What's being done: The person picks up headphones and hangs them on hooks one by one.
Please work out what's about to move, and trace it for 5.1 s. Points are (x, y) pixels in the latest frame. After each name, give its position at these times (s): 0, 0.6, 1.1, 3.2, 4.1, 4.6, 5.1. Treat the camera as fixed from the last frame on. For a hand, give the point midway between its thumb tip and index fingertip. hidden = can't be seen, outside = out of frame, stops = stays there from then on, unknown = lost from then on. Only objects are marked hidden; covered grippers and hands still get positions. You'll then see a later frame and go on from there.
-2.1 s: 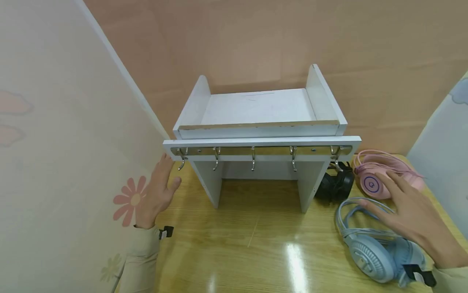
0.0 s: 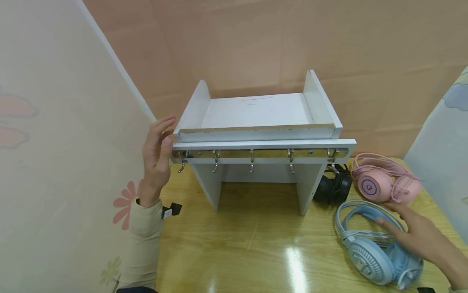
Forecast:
right hand: (387, 213) (395, 213) (396, 212) (397, 217) (396, 212) stops

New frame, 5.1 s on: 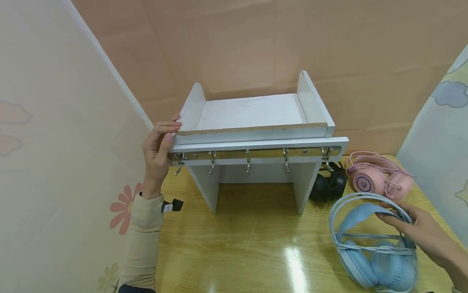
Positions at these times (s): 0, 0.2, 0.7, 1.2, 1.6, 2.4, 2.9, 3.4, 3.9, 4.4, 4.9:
light blue headphones: (373, 243) (370, 240) (369, 239) (365, 237) (362, 235) (354, 233) (345, 229) (329, 227) (320, 224) (303, 221) (294, 223)
right hand: (390, 208) (386, 213) (391, 220) (387, 224) (386, 226) (380, 223) (373, 219) (358, 219) (350, 217) (332, 215) (323, 216)

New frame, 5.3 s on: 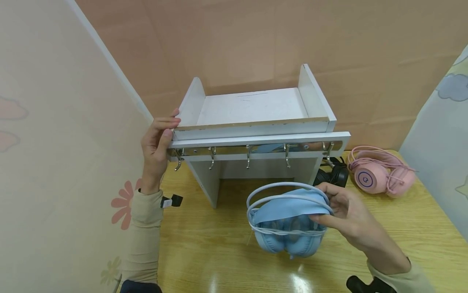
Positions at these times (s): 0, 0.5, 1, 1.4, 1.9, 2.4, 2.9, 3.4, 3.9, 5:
light blue headphones: (288, 221) (279, 221) (270, 218) (263, 215) (255, 213) (251, 214) (242, 211) (233, 209) (226, 207) (215, 206)
right hand: (316, 212) (305, 213) (296, 209) (287, 207) (278, 204) (273, 205) (263, 202) (252, 200) (241, 198) (227, 198)

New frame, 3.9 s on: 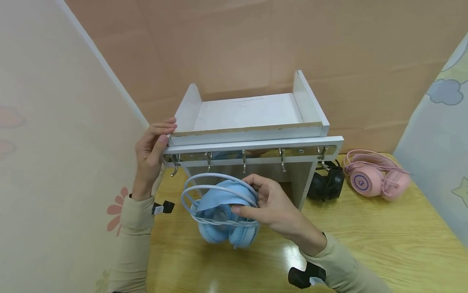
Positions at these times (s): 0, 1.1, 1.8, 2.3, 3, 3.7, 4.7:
light blue headphones: (222, 212) (212, 211) (206, 209) (203, 208) (201, 206) (199, 202) (195, 204)
right hand: (237, 202) (224, 202) (217, 200) (213, 200) (208, 198) (204, 195) (199, 197)

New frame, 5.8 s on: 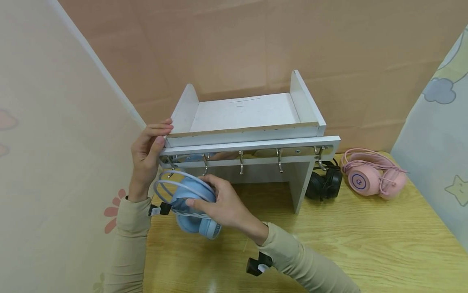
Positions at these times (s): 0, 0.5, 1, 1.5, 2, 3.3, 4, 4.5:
right hand: (190, 192) (189, 190) (191, 188) (193, 189) (197, 190) (224, 189) (239, 194) (259, 188)

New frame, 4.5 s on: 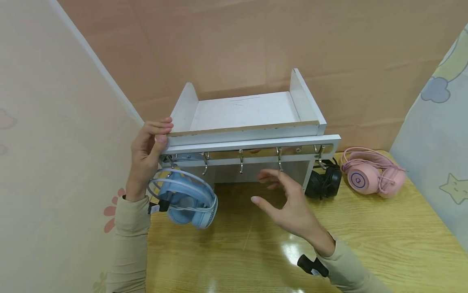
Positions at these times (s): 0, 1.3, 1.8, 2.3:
right hand: (259, 187) (312, 180) (326, 170) unknown

